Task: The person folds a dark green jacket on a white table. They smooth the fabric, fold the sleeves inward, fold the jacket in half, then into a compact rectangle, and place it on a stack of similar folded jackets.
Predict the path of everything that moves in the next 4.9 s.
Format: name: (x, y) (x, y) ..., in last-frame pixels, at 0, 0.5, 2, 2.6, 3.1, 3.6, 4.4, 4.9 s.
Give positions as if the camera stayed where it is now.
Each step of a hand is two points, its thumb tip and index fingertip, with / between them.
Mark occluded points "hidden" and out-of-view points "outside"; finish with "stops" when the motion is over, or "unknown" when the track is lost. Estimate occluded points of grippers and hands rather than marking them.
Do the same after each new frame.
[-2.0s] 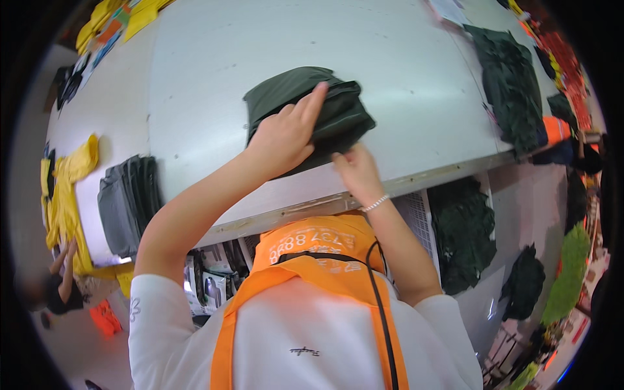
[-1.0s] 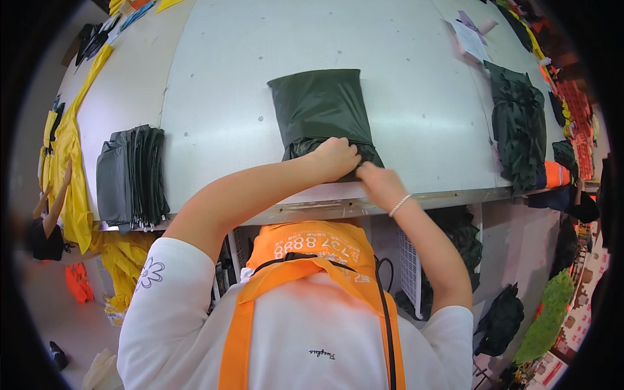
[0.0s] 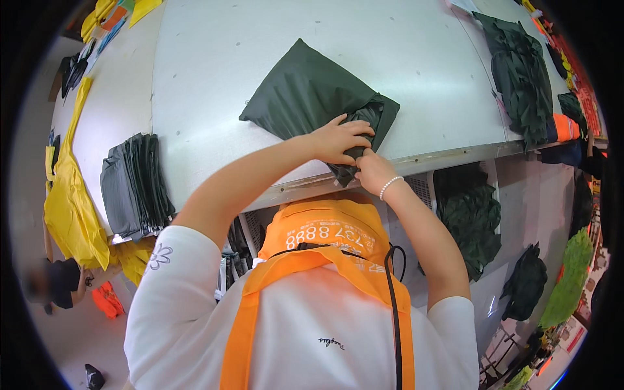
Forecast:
dark green zip pouch with HIMALAYA label: (318, 105) (323, 118) (336, 142) (340, 137) (336, 135) (326, 130) (318, 134) (321, 134)
folded dark green jacket: (363, 119) (372, 114) (379, 131) hidden hidden hidden hidden hidden
left hand: (352, 163)/(367, 147) (374, 159)/(386, 139) (362, 121)/(373, 112) (382, 140)/(390, 117) (374, 149)/(375, 129) (355, 135)/(365, 118) (352, 118)/(350, 90) (362, 120)/(345, 88)
right hand: (358, 172)/(360, 170) (382, 167)/(381, 165) (383, 145)/(389, 136) (394, 136)/(404, 123) (375, 129)/(377, 129) (355, 120)/(356, 118) (359, 100)/(355, 97) (372, 114)/(376, 98)

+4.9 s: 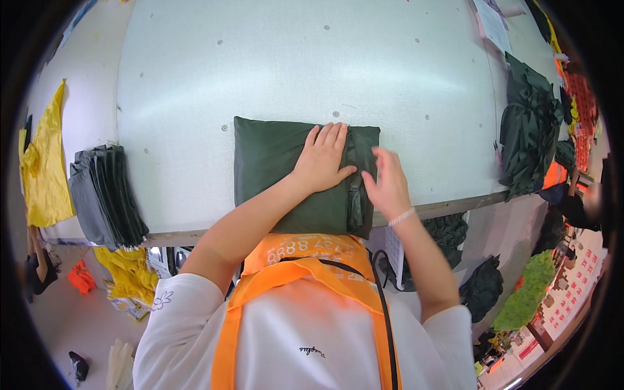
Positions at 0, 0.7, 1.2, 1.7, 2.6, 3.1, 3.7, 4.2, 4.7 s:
left hand: (352, 168)/(341, 125) (350, 169)/(344, 123) (354, 158)/(350, 126) (347, 127)/(345, 124) (340, 144)/(337, 124) (342, 135)/(336, 120) (350, 119)/(341, 119) (350, 117)/(342, 117) (360, 149)/(338, 120)
right hand: (366, 170)/(374, 153) (355, 190)/(354, 186) (365, 145)/(361, 142) (356, 128)/(356, 129) (358, 164)/(362, 167) (354, 140)/(357, 131) (359, 127)/(360, 126) (359, 194)/(360, 185) (356, 198)/(377, 184)

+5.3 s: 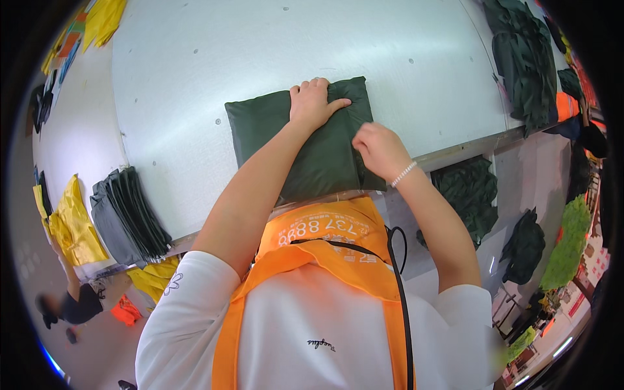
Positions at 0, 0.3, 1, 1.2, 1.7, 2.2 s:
dark green zip pouch with HIMALAYA label: (304, 141) (304, 141) (337, 128) (330, 140) (290, 271) (218, 272)
left hand: (347, 103)/(324, 88) (347, 102)/(324, 88) (295, 157)/(259, 140) (307, 193)/(264, 188) (299, 295)/(293, 296) (246, 289)/(239, 298)
right hand: (359, 144)/(360, 147) (361, 195)/(364, 196) (388, 144)/(395, 137) (393, 134)/(398, 123) (303, 268)/(287, 228) (225, 254)/(219, 235)

